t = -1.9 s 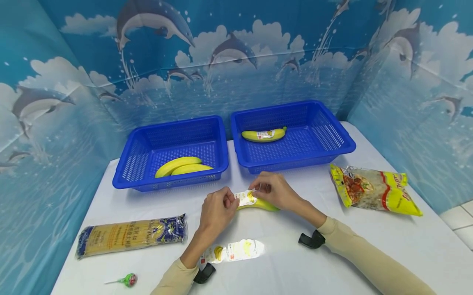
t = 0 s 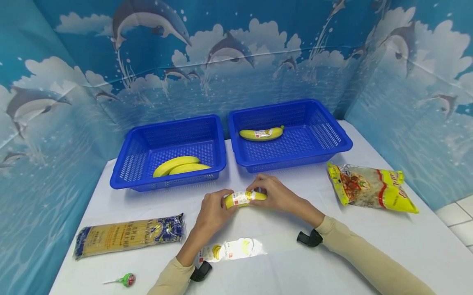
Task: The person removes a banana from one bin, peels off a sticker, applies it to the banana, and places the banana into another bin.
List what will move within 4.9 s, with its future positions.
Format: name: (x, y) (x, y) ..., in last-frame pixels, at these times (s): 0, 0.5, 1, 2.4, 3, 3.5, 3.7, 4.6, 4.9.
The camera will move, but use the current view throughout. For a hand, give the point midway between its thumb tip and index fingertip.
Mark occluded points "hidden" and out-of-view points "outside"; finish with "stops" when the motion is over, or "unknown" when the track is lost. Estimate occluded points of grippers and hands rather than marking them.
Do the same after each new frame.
yellow banana with green tips: (246, 198) (246, 199) (251, 194) (282, 162) (279, 141) (276, 118) (274, 116) (264, 128) (265, 134)
white banana sticker: (244, 197) (244, 198) (250, 194) (283, 161) (280, 139) (276, 116) (272, 114) (263, 126) (264, 132)
left hand: (243, 200) (240, 203) (246, 201) (248, 161) stops
right hand: (256, 198) (256, 200) (262, 195) (295, 162) (293, 139) (288, 117) (284, 114) (274, 126) (274, 132)

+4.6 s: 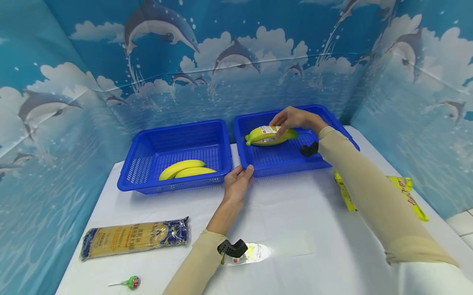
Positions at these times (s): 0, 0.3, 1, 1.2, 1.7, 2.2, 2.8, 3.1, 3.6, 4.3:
yellow banana with green tips: (270, 133) (270, 138) (271, 143) (274, 150) stops
white banana sticker: (270, 130) (270, 136) (271, 139) (273, 147) stops
right hand: (280, 131) (280, 137) (281, 142) (282, 143) (280, 141) (278, 142) (279, 142) (280, 136) (287, 146) (291, 148)

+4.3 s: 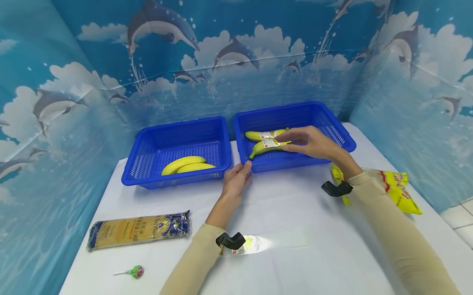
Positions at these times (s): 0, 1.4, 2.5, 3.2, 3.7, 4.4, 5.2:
large yellow banana with green stem: (196, 166) (196, 166) (196, 166) (196, 166) (196, 166) (196, 166) (192, 153)
small yellow banana: (181, 162) (181, 162) (181, 162) (181, 162) (181, 162) (181, 162) (171, 155)
left hand: (256, 163) (245, 178) (147, 153) (129, 163) (127, 172) (133, 173) (134, 172)
right hand: (288, 144) (261, 157) (237, 158) (224, 155) (217, 152) (199, 148) (184, 145)

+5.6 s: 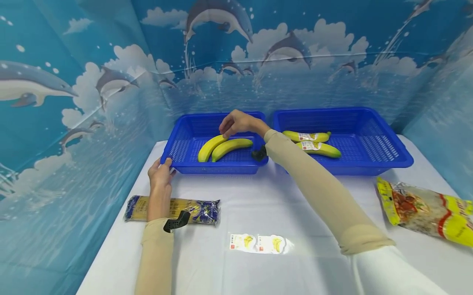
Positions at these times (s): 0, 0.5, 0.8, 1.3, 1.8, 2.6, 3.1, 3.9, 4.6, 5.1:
large yellow banana with green stem: (231, 145) (231, 145) (231, 145) (230, 144) (229, 144) (235, 132) (241, 134) (262, 157) (279, 180) (283, 190)
right hand: (229, 134) (236, 136) (239, 139) (240, 142) (239, 141) (246, 131) (256, 133) (278, 158) (293, 179) (298, 190)

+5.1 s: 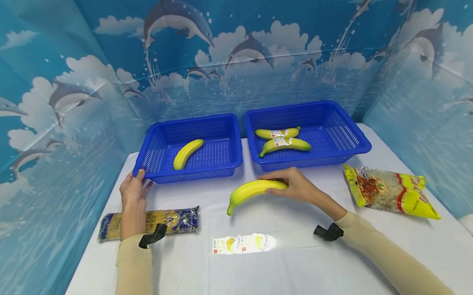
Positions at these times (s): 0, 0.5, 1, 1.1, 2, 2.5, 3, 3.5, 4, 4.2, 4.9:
left hand: (148, 168) (148, 169) (148, 168) (148, 168) (118, 161) (158, 147) (218, 173) (239, 204) (238, 237) (239, 243) (239, 245)
right hand: (270, 186) (270, 192) (270, 194) stops

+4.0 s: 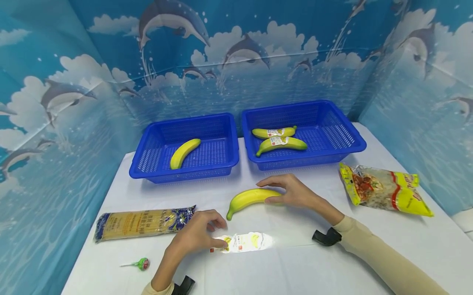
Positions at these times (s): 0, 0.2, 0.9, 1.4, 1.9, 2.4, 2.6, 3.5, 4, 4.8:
strip of banana stickers: (263, 241) (263, 241) (262, 238) (263, 234) (270, 229) (276, 225) stops
left hand: (235, 236) (236, 242) (236, 244) (243, 244) (251, 237) (258, 227) (260, 225) (264, 224) (266, 224) (268, 222)
right hand: (269, 194) (269, 195) (269, 196) (270, 194) (269, 192) (266, 216) (264, 221) (267, 223) stops

